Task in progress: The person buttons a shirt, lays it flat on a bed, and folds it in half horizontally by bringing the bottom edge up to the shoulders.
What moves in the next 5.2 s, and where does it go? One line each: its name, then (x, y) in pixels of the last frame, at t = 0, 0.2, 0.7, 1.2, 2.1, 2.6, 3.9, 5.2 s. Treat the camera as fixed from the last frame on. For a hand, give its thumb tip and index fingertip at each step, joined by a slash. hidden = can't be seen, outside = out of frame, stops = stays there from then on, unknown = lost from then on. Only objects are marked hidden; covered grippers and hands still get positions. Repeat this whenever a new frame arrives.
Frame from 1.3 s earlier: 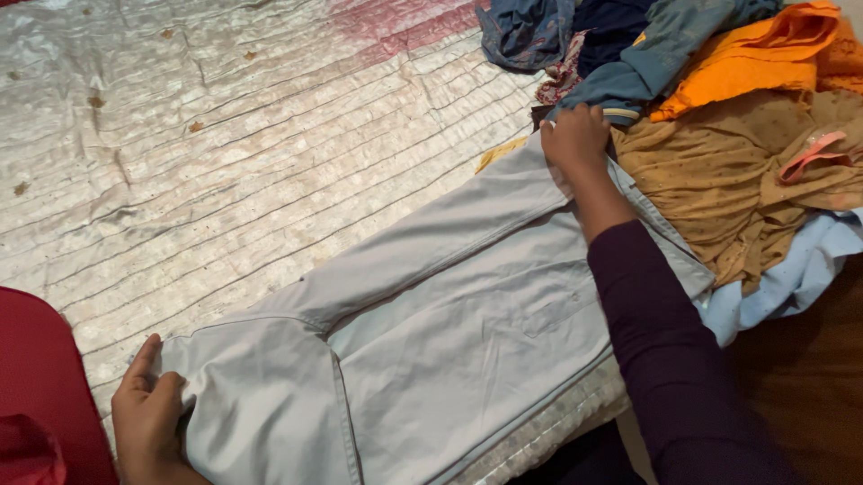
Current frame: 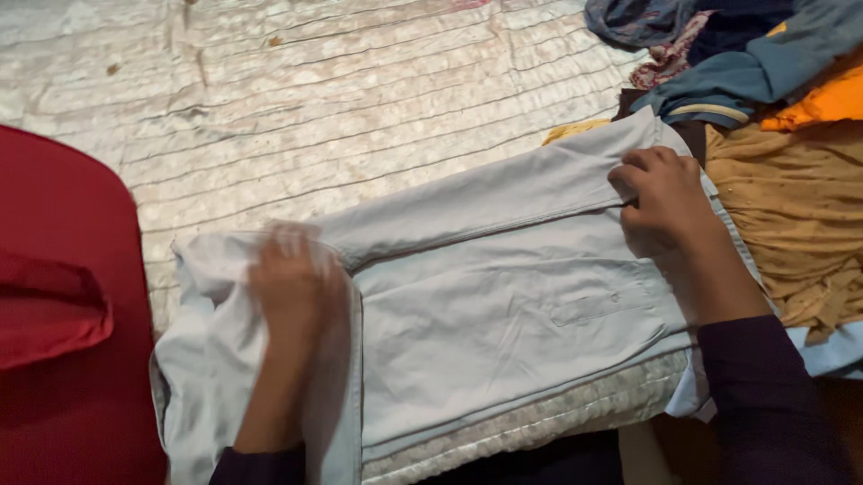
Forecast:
light gray shirt: (452, 303) (443, 305) (443, 307) (433, 303) (441, 310) (454, 326) (467, 315) (463, 302)
left hand: (326, 255)/(301, 228) (354, 292)/(350, 260) (342, 295)/(338, 271) (398, 240)/(389, 210) (200, 264)/(142, 259) (225, 341)/(216, 305) (159, 287)/(159, 271) (173, 269)/(179, 273)
right hand: (629, 210)/(616, 181) (641, 193)/(629, 182) (644, 212)/(631, 190) (387, 228)/(401, 190) (485, 216)/(489, 173) (370, 299)/(355, 255) (361, 296)/(349, 252) (367, 286)/(355, 263)

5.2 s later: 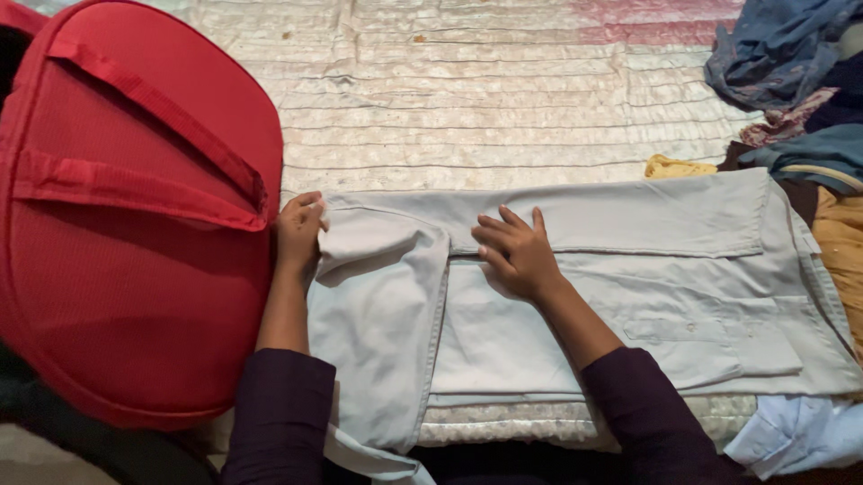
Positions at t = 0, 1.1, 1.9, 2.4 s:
light gray shirt: (553, 296) (531, 291) (516, 303) (517, 308)
left hand: (319, 207)/(322, 212) (324, 225)/(314, 234) stops
right hand: (483, 251)/(475, 230) (426, 216)/(450, 189) (532, 200)/(555, 171) (681, 200)/(715, 176)

